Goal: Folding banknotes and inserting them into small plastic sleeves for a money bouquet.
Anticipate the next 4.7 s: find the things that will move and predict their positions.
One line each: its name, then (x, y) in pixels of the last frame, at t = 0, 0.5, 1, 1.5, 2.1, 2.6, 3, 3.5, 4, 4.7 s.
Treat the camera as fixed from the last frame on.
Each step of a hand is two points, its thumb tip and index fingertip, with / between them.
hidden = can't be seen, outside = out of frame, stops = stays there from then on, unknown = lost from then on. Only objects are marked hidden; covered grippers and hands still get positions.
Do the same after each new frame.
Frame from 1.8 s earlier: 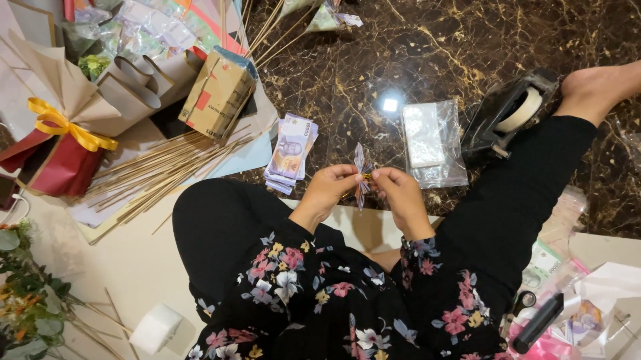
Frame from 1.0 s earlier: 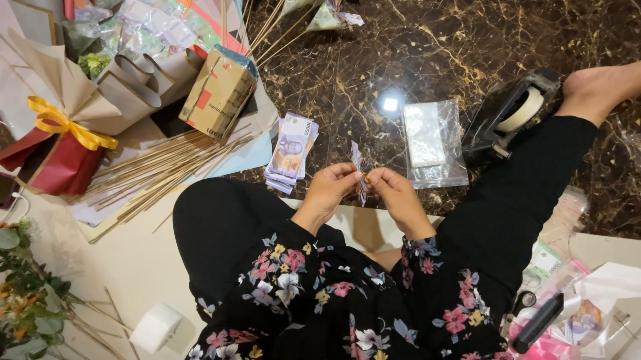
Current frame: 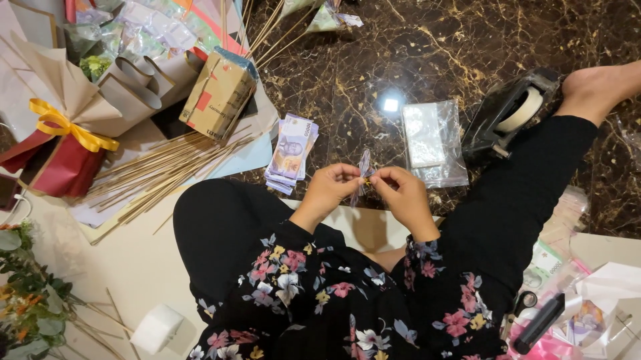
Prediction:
folded purple banknote butterfly with gold twist tie: (361, 179) (358, 178) (358, 184) (362, 182) (366, 177) (373, 187) (364, 181) (366, 178) stops
left hand: (362, 183)/(360, 172) (359, 178)/(357, 170) (359, 188)/(359, 177) (363, 190)/(364, 175) (361, 190)/(361, 174) (364, 185)/(368, 182) (356, 178)/(361, 175) (365, 187)/(364, 176) (364, 182)/(368, 176) (364, 184)/(363, 174)

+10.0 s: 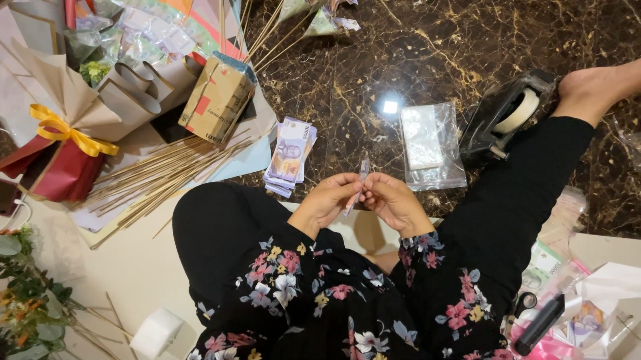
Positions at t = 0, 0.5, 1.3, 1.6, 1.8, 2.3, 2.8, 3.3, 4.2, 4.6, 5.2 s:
folded purple banknote butterfly with gold twist tie: (360, 185) (360, 186) (360, 185) (354, 175) (358, 171) (369, 165) (356, 171) (354, 170) (364, 178) (357, 169) (365, 178)
left hand: (362, 184)/(362, 180) (361, 186)/(363, 183) (361, 184)/(364, 181) (352, 170)/(353, 167) (351, 170)/(353, 166) (351, 167)/(349, 162) (356, 169)/(355, 166) (354, 170)/(352, 165) (362, 180)/(359, 174) (355, 171)/(352, 166) (367, 183)/(361, 173)
right hand: (365, 184)/(365, 181) (367, 187)/(366, 185) (367, 180)/(366, 187) (372, 171)/(369, 170) (353, 182)/(359, 169) (368, 180)/(374, 168) (360, 184)/(362, 169) (364, 182)/(364, 171) (377, 174)/(382, 168) (378, 176)/(379, 161) (376, 174)/(381, 161)

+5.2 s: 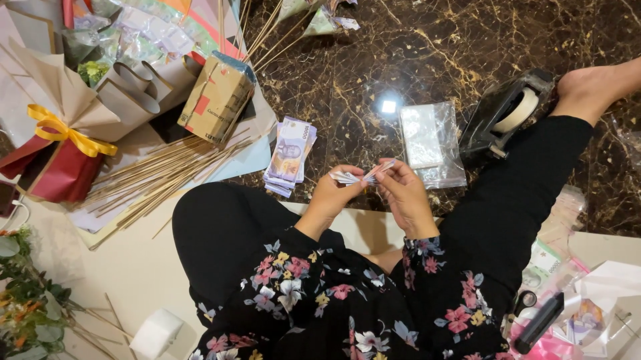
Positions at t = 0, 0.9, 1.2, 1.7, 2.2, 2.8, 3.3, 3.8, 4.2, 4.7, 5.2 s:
left hand: (367, 184)/(360, 173) (367, 178)/(362, 173) (363, 178)/(356, 170) (369, 188)/(364, 173) (360, 177)/(358, 172) (358, 179)/(355, 176) (355, 176)/(352, 175) (347, 168)/(342, 167) (363, 183)/(355, 163) (370, 187)/(365, 180) (366, 178)/(360, 176)
right hand: (375, 175)/(380, 161) (365, 177)/(370, 170) (377, 174)/(379, 168) (361, 179)/(366, 172) (365, 178)/(368, 171) (365, 179)/(370, 173) (369, 176)/(373, 176) (373, 184)/(375, 169) (370, 177)/(375, 164) (364, 180)/(369, 167) (368, 176)/(373, 162)

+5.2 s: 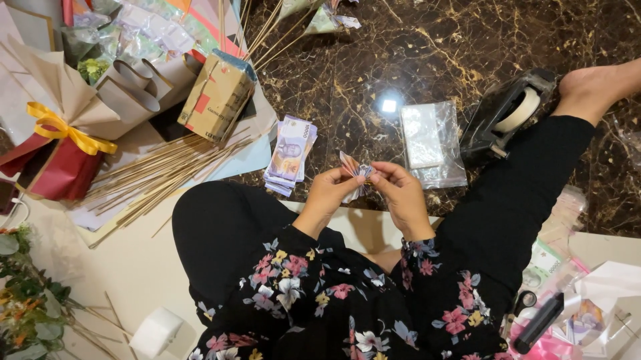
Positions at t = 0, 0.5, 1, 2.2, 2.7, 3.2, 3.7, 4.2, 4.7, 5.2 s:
left hand: (366, 177)/(361, 176) (361, 173)/(356, 169) (364, 183)/(359, 174) (360, 180)/(360, 175) (359, 180)/(358, 174) (362, 185)/(360, 176) (360, 183)/(360, 178) (358, 183)/(357, 184) (350, 175)/(346, 170) (208, 155)/(208, 147)
right hand: (369, 175)/(373, 161) (371, 176)/(371, 163) (365, 181)/(368, 174) (366, 180)/(367, 173) (371, 177)/(371, 174) (362, 185)/(363, 179) (363, 180)/(364, 177) (365, 182)/(365, 179) (363, 179)/(362, 175) (369, 179)/(372, 178)

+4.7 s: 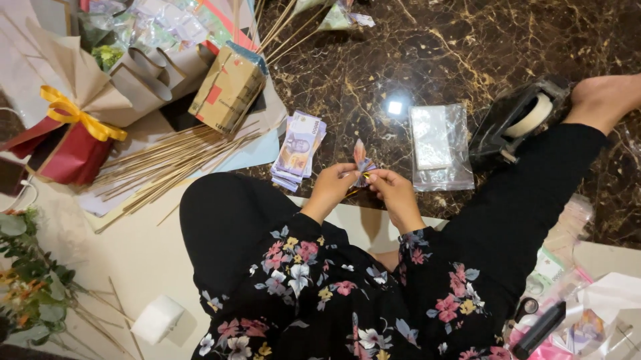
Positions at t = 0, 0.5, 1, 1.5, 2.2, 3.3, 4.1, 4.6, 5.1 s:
thin wooden skewer: hidden hidden hidden hidden (307, 166) (315, 173) (419, 151) (410, 155) (383, 172)
left hand: (360, 172)/(355, 167) (219, 145)/(219, 137) (192, 194)/(192, 191) (208, 154)/(212, 156) (292, 161)/(297, 164) (302, 165)/(311, 170) (367, 183)/(355, 178) (357, 184)/(353, 182) (354, 182)/(352, 178)
right hand: (372, 177)/(370, 173) (378, 177)/(380, 176) (380, 181)/(379, 177) (380, 177)/(377, 172) (390, 196)/(392, 187) (407, 186)/(404, 176) (418, 175)/(414, 165) (411, 176)/(406, 166) (391, 184)/(383, 178)

